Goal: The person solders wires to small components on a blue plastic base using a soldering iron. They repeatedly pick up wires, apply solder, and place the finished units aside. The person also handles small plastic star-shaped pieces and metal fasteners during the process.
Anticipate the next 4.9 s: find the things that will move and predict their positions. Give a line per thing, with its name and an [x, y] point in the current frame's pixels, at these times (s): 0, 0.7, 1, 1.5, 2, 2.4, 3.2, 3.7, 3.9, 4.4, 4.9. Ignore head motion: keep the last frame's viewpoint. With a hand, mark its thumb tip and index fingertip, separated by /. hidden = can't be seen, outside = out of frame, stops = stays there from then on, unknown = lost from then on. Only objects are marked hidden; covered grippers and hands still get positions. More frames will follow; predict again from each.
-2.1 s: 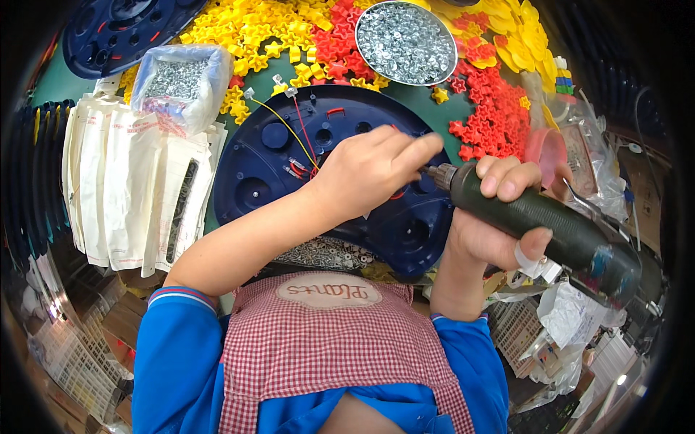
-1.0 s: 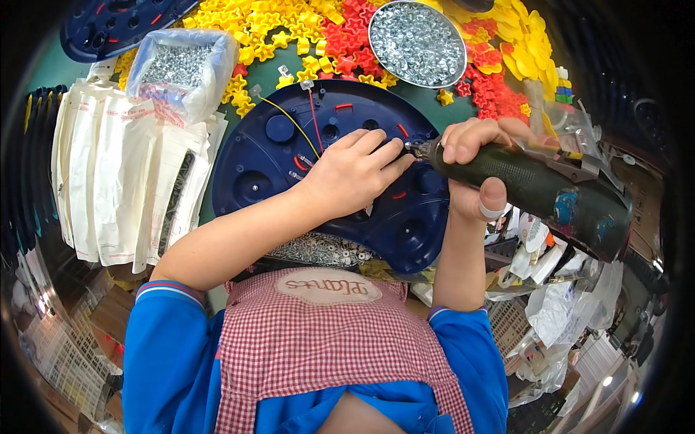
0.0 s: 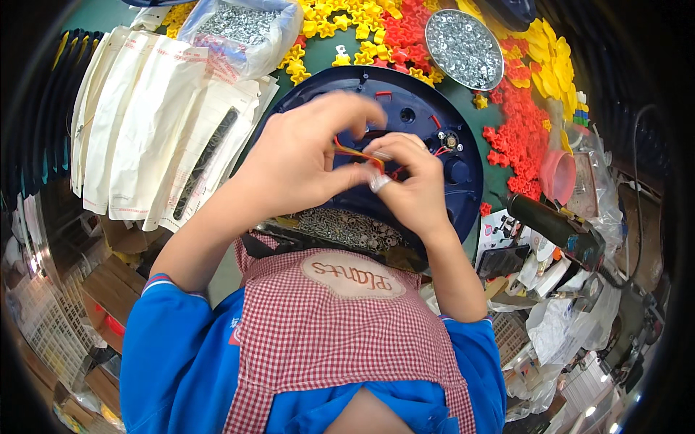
red and yellow wire harness with circuit board: [369, 158] [395, 160] [389, 158] [380, 157] [380, 158] [384, 158] [390, 162] stops
left hand: [353, 157]/[359, 127] [406, 149]/[399, 155] [373, 136]/[380, 111] [361, 130]/[368, 76] [360, 131]/[368, 77] [367, 135]/[375, 107] [377, 129]/[381, 120] [360, 134]/[366, 119] [361, 133]/[365, 122] [363, 138]/[362, 130] [368, 137]/[367, 128]
right hand: [368, 172]/[373, 153] [421, 142]/[411, 125] [400, 138]/[394, 126] [396, 122]/[386, 112] [394, 120]/[386, 112] [418, 122]/[410, 109] [434, 150]/[429, 139] [428, 149]/[424, 138] [435, 158]/[431, 143] [436, 152]/[430, 137] [436, 152]/[428, 135]

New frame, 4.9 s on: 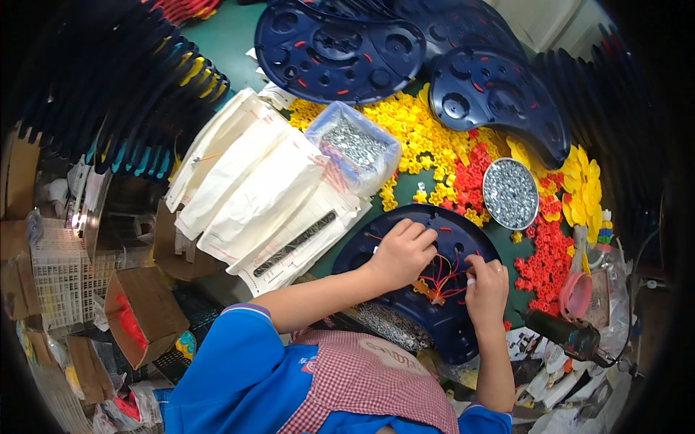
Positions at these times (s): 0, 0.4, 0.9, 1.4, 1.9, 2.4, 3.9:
navy crescent plastic base: [339, 52] [339, 52] [339, 52] [339, 52] [321, 50] [288, 103] [288, 103]
left hand: [426, 258]/[427, 251] [361, 296]/[371, 289] unknown
right hand: [474, 276]/[471, 262] [503, 282]/[501, 273] [512, 242]/[502, 230] [544, 216]/[539, 205] [524, 142]/[521, 124] [518, 148]/[518, 129] [487, 281]/[483, 278]

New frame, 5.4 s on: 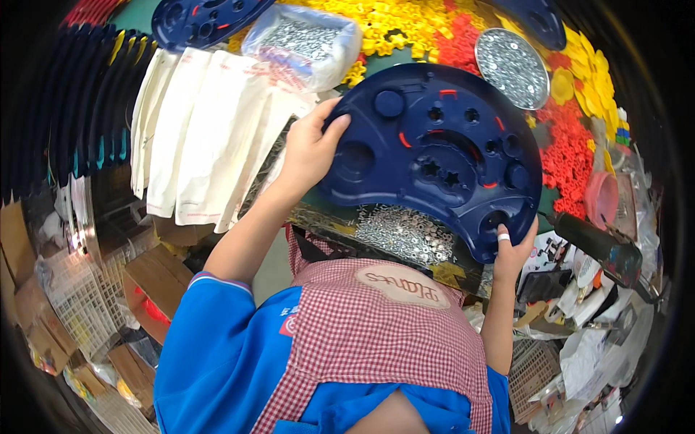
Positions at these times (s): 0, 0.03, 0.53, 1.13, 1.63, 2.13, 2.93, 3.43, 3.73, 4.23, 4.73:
left hand: [348, 118]/[348, 101] [349, 115]/[349, 100] [351, 109]/[348, 105] [386, 47]/[388, 44] [432, 188]/[437, 180] [433, 178]/[434, 170] [437, 175]/[432, 164] [425, 217]/[428, 209] [396, 240]/[401, 233] [396, 240]/[403, 233] [405, 239]/[406, 239]
right hand: [500, 225]/[527, 205] [501, 225]/[528, 205] [501, 226]/[526, 205] [540, 147]/[540, 137] [541, 127]/[546, 118] [452, 198]/[457, 187] [430, 245]/[431, 238] [465, 190]/[467, 186] [465, 187]/[467, 186] [462, 188]/[465, 184] [600, 280]/[617, 283]

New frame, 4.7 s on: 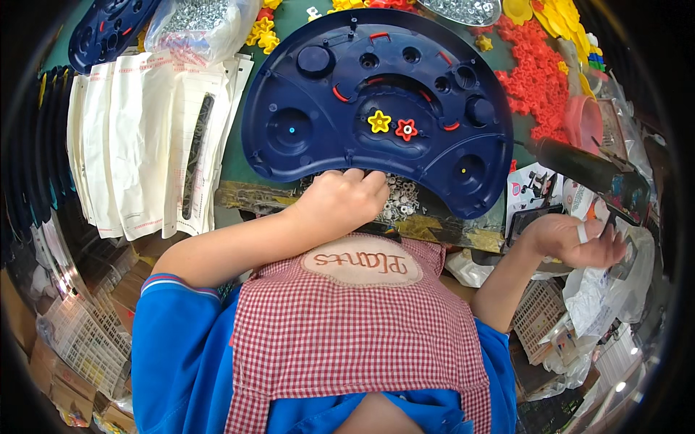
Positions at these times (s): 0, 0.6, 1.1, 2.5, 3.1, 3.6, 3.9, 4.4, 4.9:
dark green electric screwdriver: [592, 175] [596, 182] [575, 236] [531, 252] [553, 235] [555, 234] [558, 227] [557, 228] [559, 212]
left hand: [362, 199]/[363, 198] [370, 116]/[371, 111] [372, 110]/[370, 108] [384, 201]/[388, 185] [397, 181]/[402, 164] [305, 149]/[301, 112] [181, 145]/[149, 124] [83, 169]/[56, 171] [170, 160]/[163, 150]
right hand: [601, 218]/[620, 221] [593, 187]/[576, 143] [562, 284]/[588, 157] [530, 316]/[562, 168] [549, 299]/[577, 144] [558, 283]/[578, 147] [561, 261]/[574, 142] [556, 246]/[568, 141] [551, 220]/[559, 125]

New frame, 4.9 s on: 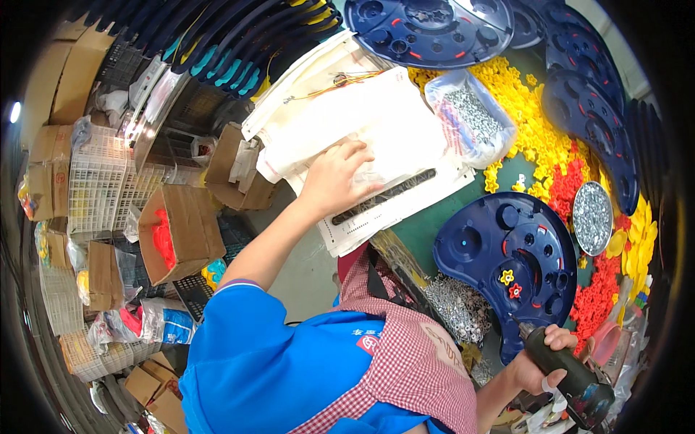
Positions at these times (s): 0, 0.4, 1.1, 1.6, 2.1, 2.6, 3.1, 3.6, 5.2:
dark green electric screwdriver: [567, 372] [568, 371] [567, 377] [565, 388] [570, 384] [574, 382] [571, 368] [567, 358] [555, 376]
red and yellow wire harness with circuit board: [342, 81] [342, 79] [469, 24] [478, 226] [436, 188] [482, 242] [482, 249] [480, 248] [489, 265]
left hand: [359, 171]/[361, 159] [329, 85]/[329, 82] outside [477, 186]/[501, 181] [501, 229]/[525, 226] [511, 281]/[530, 277] [508, 295]/[514, 290] [507, 294]/[515, 290] [472, 315]/[483, 311]
right hand: [560, 377]/[590, 331] [560, 372]/[589, 328] [558, 378]/[563, 341] [557, 390]/[592, 349] [560, 391]/[599, 344] [563, 391]/[603, 345] [559, 367]/[592, 324] [545, 350]/[587, 304] [530, 409]/[580, 340]

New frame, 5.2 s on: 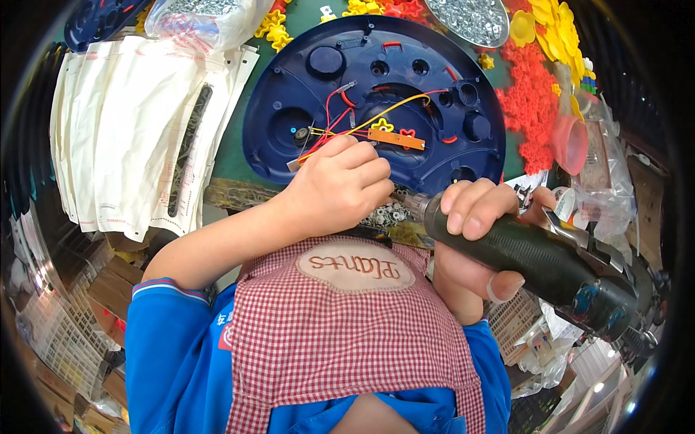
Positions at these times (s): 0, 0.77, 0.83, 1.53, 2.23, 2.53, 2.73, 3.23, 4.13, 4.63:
dark green electric screwdriver: [532, 256] [539, 203] [538, 199] [547, 220] [496, 154] [543, 161] [528, 159] [496, 152] [377, 128] [359, 118]
red and yellow wire harness with circuit board: [353, 130] [375, 119] [374, 119] [377, 117] [372, 116] [353, 116] stops
left hand: [374, 198]/[382, 188] [362, 135]/[368, 130] [362, 135]/[368, 130] [375, 163]/[382, 151] [359, 150]/[367, 123] [248, 14]/[238, 13] [233, 12]/[222, 13] [309, 132]/[303, 116] [240, 4]/[229, 9] [249, 1]/[247, 0]
right hand: [513, 320]/[547, 179] [521, 246]/[535, 114] [511, 222]/[524, 104] [550, 301]/[583, 127] [431, 181]/[450, 53] [535, 222]/[524, 44] [530, 242]/[522, 39] [516, 290]/[498, 7] [334, 213]/[351, 25] [306, 173]/[318, 37]

